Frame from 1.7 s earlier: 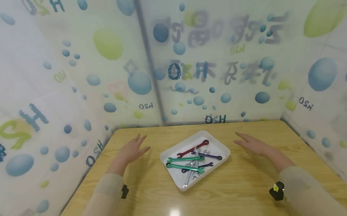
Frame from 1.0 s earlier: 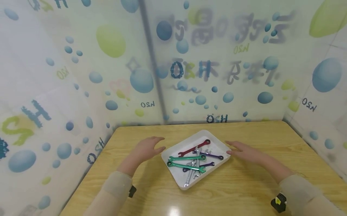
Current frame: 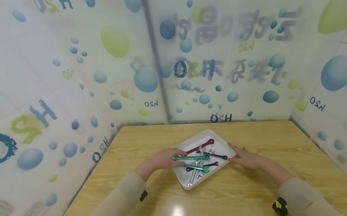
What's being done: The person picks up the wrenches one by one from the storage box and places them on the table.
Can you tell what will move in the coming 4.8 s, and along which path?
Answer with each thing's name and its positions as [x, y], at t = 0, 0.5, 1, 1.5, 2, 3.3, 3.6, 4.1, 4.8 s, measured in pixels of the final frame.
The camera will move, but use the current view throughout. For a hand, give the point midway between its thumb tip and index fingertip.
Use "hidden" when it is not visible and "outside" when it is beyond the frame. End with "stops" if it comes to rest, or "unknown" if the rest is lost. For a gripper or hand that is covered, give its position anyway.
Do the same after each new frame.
green ratchet wrench: [191, 167] [191, 167] [191, 167] [190, 167] [190, 166] [187, 154] [179, 147] [167, 144] [158, 151]
left hand: [183, 161] [185, 165] [185, 165] [185, 166] [186, 166] [186, 154] [178, 148] [166, 144] [158, 151]

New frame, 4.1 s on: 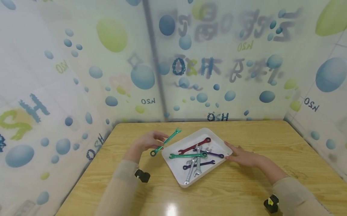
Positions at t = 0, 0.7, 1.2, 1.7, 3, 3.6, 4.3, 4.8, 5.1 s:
green ratchet wrench: [165, 142] [157, 150] [155, 152] [157, 153] [162, 149] stops
left hand: [163, 142] [154, 149] [152, 153] [154, 153] [175, 146] [186, 149] [186, 153] stops

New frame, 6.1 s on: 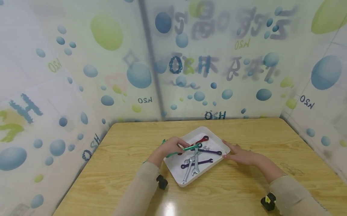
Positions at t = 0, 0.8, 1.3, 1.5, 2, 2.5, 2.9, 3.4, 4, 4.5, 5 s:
green ratchet wrench: [184, 149] [174, 143] [160, 143] [155, 144] [150, 147] [150, 148] [148, 149] stops
left hand: [184, 150] [173, 142] [159, 140] [155, 142] [150, 144] [149, 146] [148, 148] [149, 148] [148, 143] [159, 139] [174, 144]

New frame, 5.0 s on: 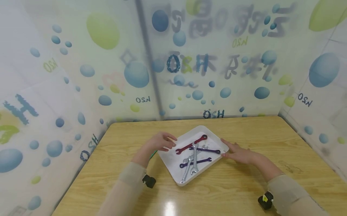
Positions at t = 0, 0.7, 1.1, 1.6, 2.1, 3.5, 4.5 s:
small silver wrench: [187, 170] [187, 170] [187, 170] [187, 170] [186, 171] [182, 162] [174, 150]
left hand: [173, 143] [184, 157] [185, 161] [186, 164] [186, 166] [183, 162] [174, 147]

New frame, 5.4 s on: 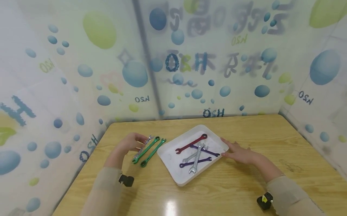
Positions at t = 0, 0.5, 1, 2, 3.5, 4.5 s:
left hand: [143, 143] [140, 144] [140, 143] [142, 145] [172, 141] [193, 134]

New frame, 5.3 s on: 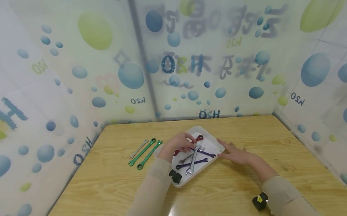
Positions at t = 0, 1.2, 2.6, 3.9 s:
large silver wrench: [194, 160] [194, 160] [192, 155] [175, 142]
left hand: [193, 145] [194, 154] [194, 149] [177, 135]

